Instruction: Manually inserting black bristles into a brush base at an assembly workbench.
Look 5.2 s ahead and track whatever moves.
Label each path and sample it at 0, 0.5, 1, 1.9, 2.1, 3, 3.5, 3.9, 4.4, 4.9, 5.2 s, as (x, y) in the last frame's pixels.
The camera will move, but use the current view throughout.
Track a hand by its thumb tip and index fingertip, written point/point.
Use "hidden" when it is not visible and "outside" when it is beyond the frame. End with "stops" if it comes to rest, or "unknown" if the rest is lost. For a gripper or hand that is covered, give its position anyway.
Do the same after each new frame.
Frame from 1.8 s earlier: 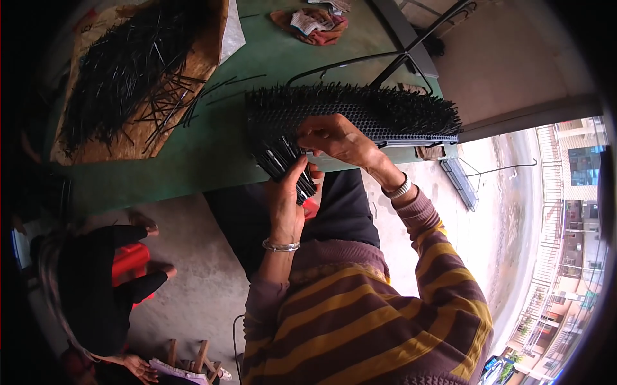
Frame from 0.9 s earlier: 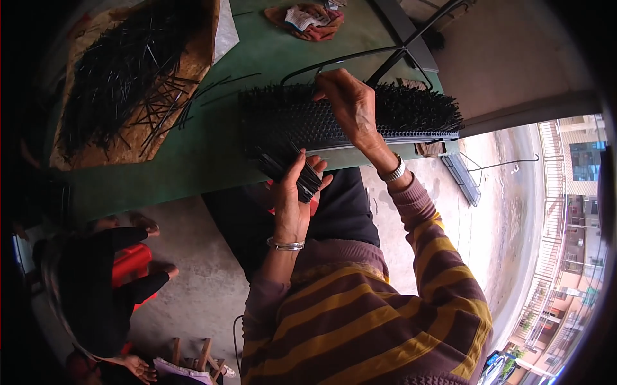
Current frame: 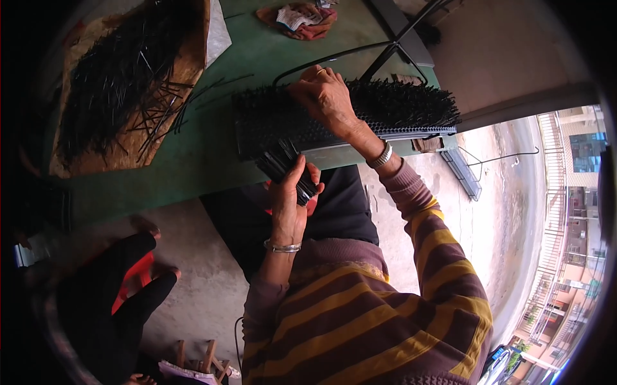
bundle of black bristles: (287, 170) (291, 170) (291, 166) (302, 169) stops
left hand: (300, 155)/(306, 166) (308, 155)/(312, 158) (309, 152)/(310, 153) (315, 155)/(319, 153) (317, 155)/(320, 157) (310, 154)/(316, 159) (308, 152)/(314, 158) (318, 154)/(321, 153) (311, 149)/(315, 149) (316, 151)/(321, 151) (316, 151)/(320, 155)
right hand: (300, 96)/(292, 88) (304, 142)/(302, 140) (309, 140)/(308, 139) (324, 83)/(323, 80) (321, 89)/(320, 85) (311, 92)/(306, 85) (311, 91)/(311, 83) (319, 136)/(317, 135) (345, 97)/(343, 98) (333, 89)/(334, 87) (332, 88)/(332, 86)

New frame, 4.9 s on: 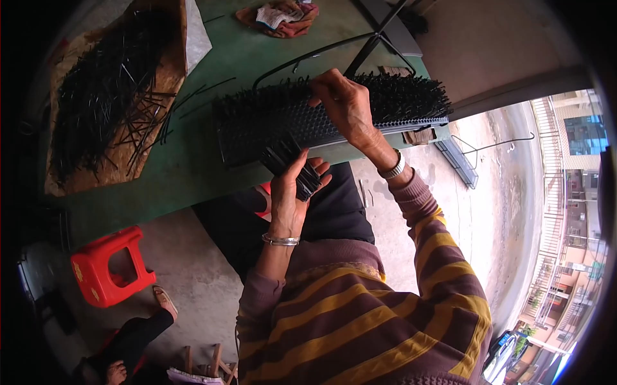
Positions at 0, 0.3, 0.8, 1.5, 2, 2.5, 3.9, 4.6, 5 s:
right hand: (316, 87)/(316, 85) (315, 87)/(315, 84) (309, 85)/(307, 81) (305, 91)/(300, 84) (303, 93)/(294, 78) (301, 96)/(292, 77) (299, 89)/(293, 79) (306, 136)/(303, 131) (335, 84)/(336, 80)

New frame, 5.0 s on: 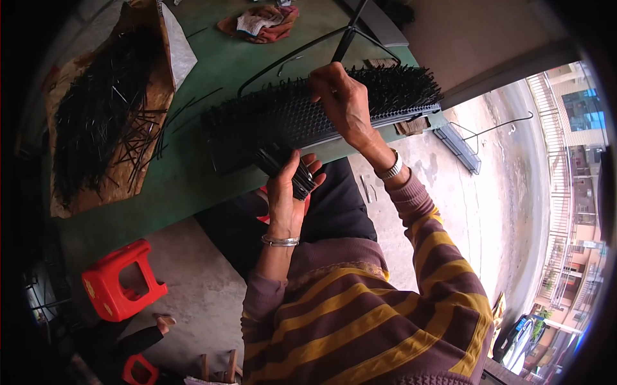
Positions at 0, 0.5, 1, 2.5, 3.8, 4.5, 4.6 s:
right hand: (316, 83)/(316, 78) (303, 79)/(302, 76) (296, 84)/(292, 80) (296, 87)/(295, 83) (301, 133)/(301, 132) (305, 132)/(301, 127) (305, 132)/(301, 127)

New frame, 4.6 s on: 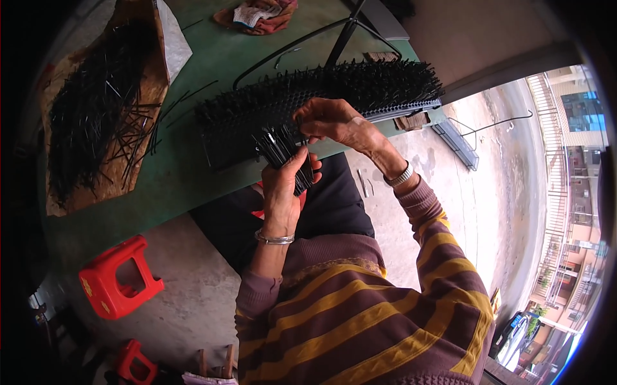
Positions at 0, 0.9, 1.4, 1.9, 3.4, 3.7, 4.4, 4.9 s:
right hand: (303, 127)/(298, 121) (320, 74)/(320, 72) (315, 71)/(317, 71) (302, 77)/(303, 75) (324, 71)/(322, 66) (323, 73)/(321, 69) (310, 81)/(309, 73) (309, 127)/(310, 121)

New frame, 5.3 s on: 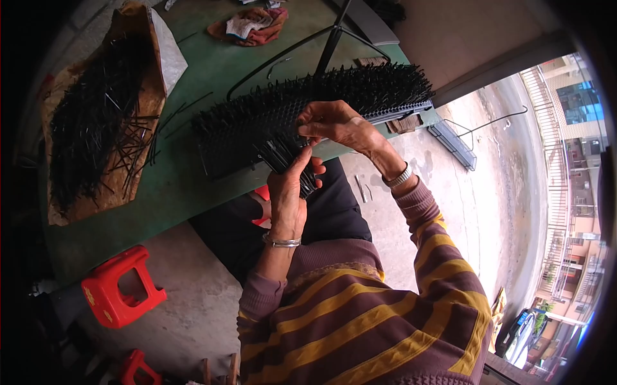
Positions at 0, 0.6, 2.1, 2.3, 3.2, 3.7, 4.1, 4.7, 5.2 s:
bundle of black bristles: (286, 162) (286, 161) (291, 162) (293, 161) (297, 162) (297, 164) (293, 160) (297, 165) (301, 166)
left hand: (304, 147)/(308, 148) (304, 147)/(310, 146) (303, 145)/(310, 153) (312, 146)/(317, 149) (306, 145)/(310, 144) (305, 148)/(308, 147) (305, 145)/(311, 147) (316, 149)/(320, 150) (308, 147)/(313, 146)
right hand: (300, 131)/(301, 127) (308, 127)/(306, 126) (308, 106)/(305, 90) (307, 130)/(302, 126) (334, 74)/(333, 73) (327, 78)/(324, 76) (319, 92)/(315, 81) (328, 132)/(325, 130) (348, 84)/(349, 84)

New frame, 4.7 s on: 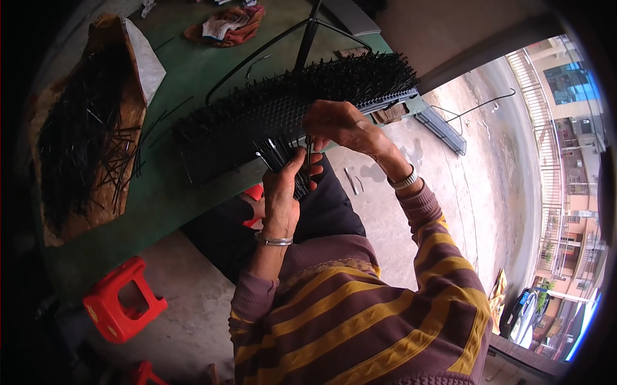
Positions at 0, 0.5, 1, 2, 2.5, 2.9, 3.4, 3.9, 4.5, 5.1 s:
left hand: (300, 147)/(305, 147) (292, 145)/(297, 143) (293, 146)/(300, 148) (293, 146)/(302, 153) (296, 149)/(301, 149) (302, 150)/(305, 151) (292, 144)/(298, 145) (295, 146)/(300, 151) (302, 148)/(307, 149) (311, 160)/(315, 158)
right hand: (311, 128)/(308, 126) (329, 78)/(330, 77) (323, 76)/(324, 75) (310, 83)/(307, 75) (301, 131)/(297, 129) (314, 125)/(312, 122) (335, 85)/(336, 82) (327, 87)/(325, 86) (302, 135)/(299, 131) (324, 140)/(321, 141)

